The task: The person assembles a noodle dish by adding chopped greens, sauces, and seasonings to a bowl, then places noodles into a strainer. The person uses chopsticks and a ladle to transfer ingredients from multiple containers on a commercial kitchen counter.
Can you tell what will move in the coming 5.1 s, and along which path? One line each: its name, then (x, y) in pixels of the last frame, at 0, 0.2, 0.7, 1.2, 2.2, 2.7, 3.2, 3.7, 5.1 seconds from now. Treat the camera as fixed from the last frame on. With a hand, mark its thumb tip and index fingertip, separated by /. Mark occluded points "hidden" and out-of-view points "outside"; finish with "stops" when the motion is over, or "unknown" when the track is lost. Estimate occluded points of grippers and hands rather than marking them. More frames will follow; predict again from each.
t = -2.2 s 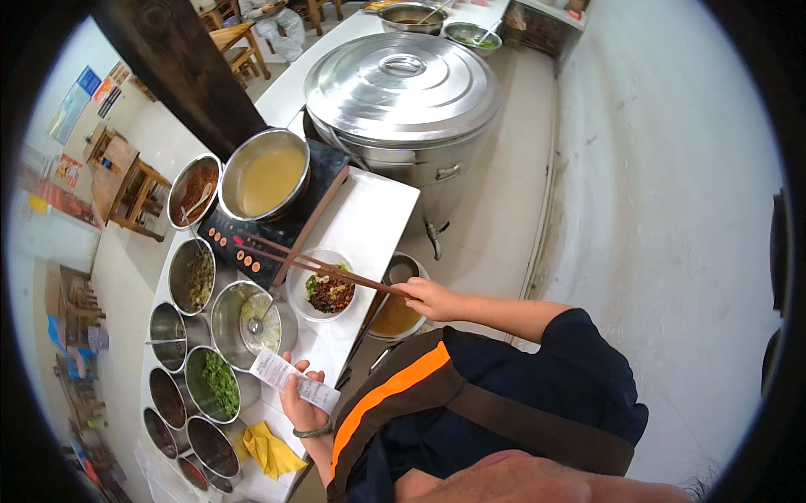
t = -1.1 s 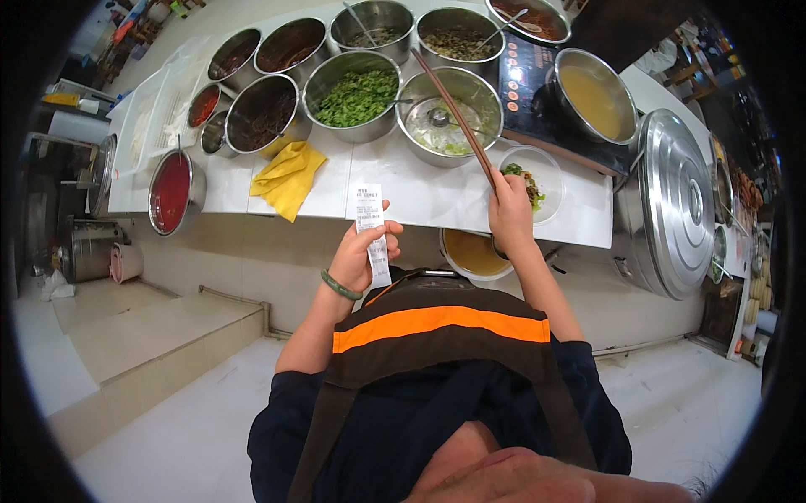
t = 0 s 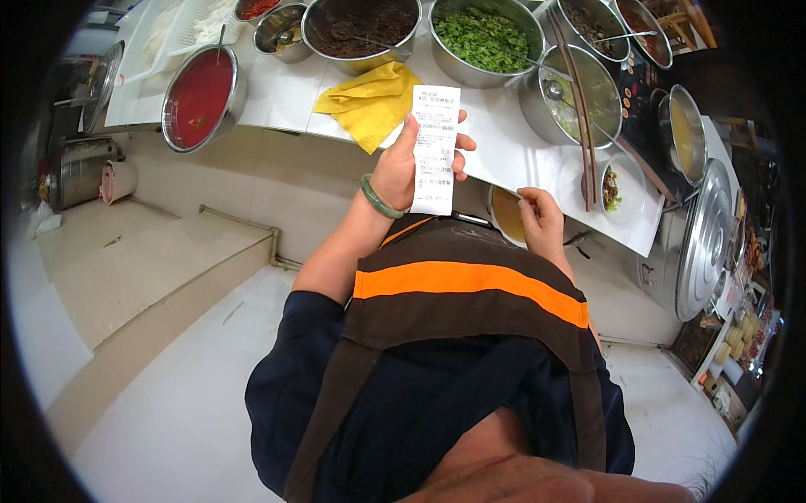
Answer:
white paper order receipt: (435, 150) (434, 148) (464, 146) (494, 161) (525, 183) (526, 184) (524, 185) (525, 188) (525, 194)
left hand: (407, 112)/(463, 117) (402, 109)/(463, 114) (429, 103)/(492, 112) (465, 120)/(516, 134) (513, 178)/(512, 176) (511, 178)/(510, 178) (511, 177)/(513, 175) (512, 177)/(514, 175) (509, 184)/(510, 183)
right hand: (523, 203)/(522, 195) (517, 201)/(516, 192) (531, 158)/(525, 155) (521, 154)/(520, 149) (545, 167)/(547, 177) (546, 174)/(548, 182) (544, 177)/(545, 183) (543, 179)/(544, 185) (545, 184)/(543, 191)

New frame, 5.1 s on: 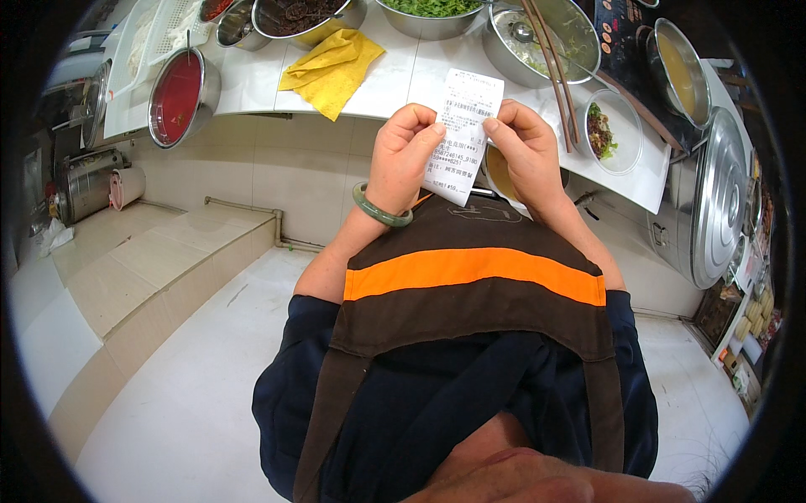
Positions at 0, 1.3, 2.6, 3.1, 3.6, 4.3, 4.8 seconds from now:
white paper order receipt: (463, 136) (419, 122) (438, 125) (440, 125) (439, 127) (437, 134) (436, 138)
left hand: (442, 127)/(444, 126) (399, 117)/(400, 119) (420, 118)/(420, 117) (416, 117)/(420, 118) (420, 121)/(422, 120) (423, 129)/(427, 125) (423, 136)/(425, 131)
right hand: (485, 122)/(487, 130) (439, 119)/(444, 128) (458, 122)/(462, 131) (460, 123)/(462, 131) (460, 125)/(462, 133) (457, 128)/(458, 137) (457, 129)/(455, 137)

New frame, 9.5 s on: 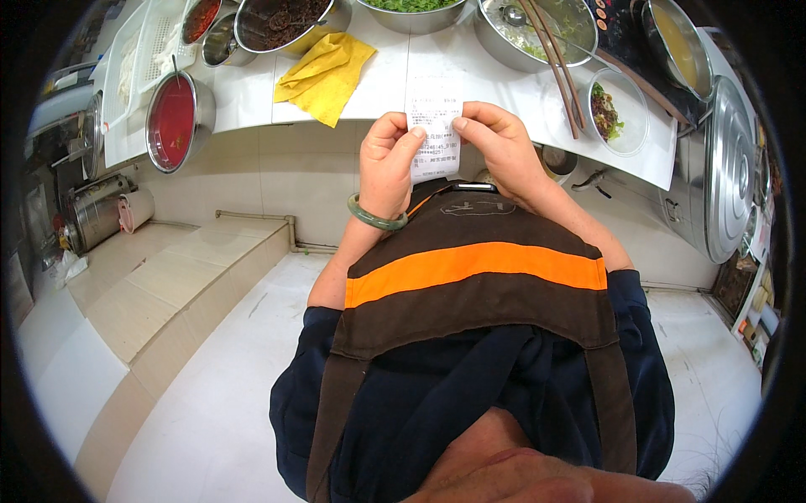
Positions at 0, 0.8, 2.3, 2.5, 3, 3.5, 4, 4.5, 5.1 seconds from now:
white paper order receipt: (435, 126) (435, 128) (455, 110) (454, 106) (440, 103) (460, 72) (461, 89) (461, 89) hidden
left hand: (420, 130)/(421, 125) (418, 115)/(428, 114) (433, 141)/(435, 145) (434, 142)/(436, 146) (426, 128)/(424, 132) (445, 92)/(439, 86) (420, 123)/(419, 108) (387, 253)/(397, 256) (272, 249)/(276, 248)
right hand: (459, 122)/(444, 119) (454, 117)/(445, 125) (477, 86)/(463, 89) (477, 87)/(465, 86) (450, 111)/(442, 108) (465, 102)/(466, 87) (489, 124)/(494, 109) (421, 157)/(429, 169) (219, 205)/(221, 204)

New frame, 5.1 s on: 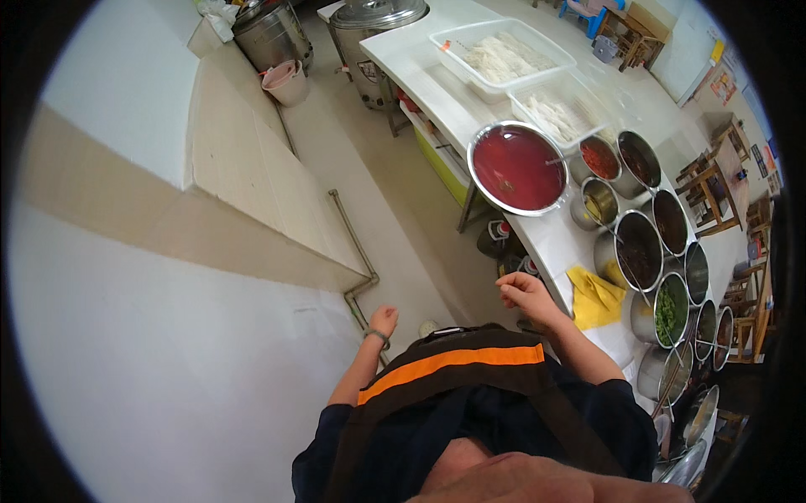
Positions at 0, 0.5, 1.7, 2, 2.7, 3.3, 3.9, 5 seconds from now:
metal mesh noodle strainer with handle: hidden (366, 1) (366, 1) (366, 1) (345, 14) outside (408, 63) (403, 64)
left hand: (396, 311)/(394, 311) (383, 166)/(382, 170) (307, 36)/(308, 39) outside outside outside outside outside
right hand: (505, 288)/(499, 285) (459, 133)/(456, 137) (374, 48)/(376, 54) (375, 59)/(381, 61) (374, 68)/(385, 68) (373, 56)/(381, 59) (445, 43)/(449, 46) (519, 17)/(526, 13)

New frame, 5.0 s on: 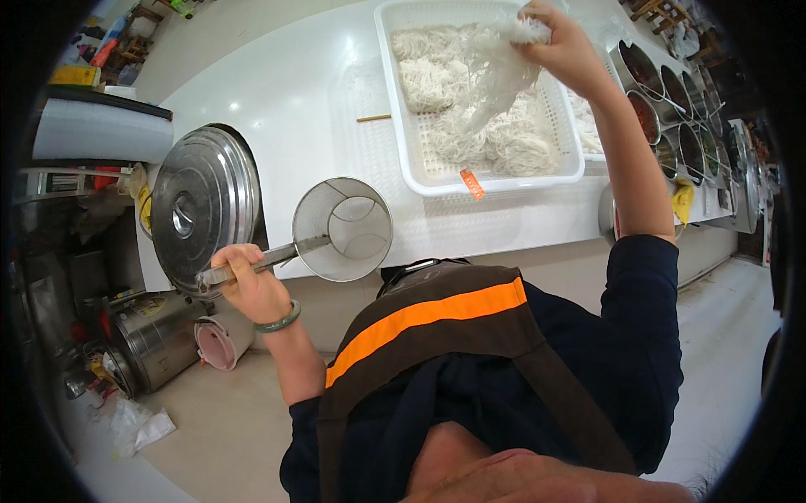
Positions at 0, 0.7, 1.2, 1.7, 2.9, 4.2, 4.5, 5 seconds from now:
handful of white rice noodles: (499, 69) (511, 148) (515, 148) (518, 144) (500, 91) (480, 125) (480, 119) (485, 114)
right hand: (521, 50)/(515, 26) (484, 137)/(472, 113) (540, 165)/(530, 140) (543, 149)/(543, 132) (526, 98)/(536, 84) (509, 125)/(504, 107) (499, 110)/(496, 103) (516, 106)/(506, 88)

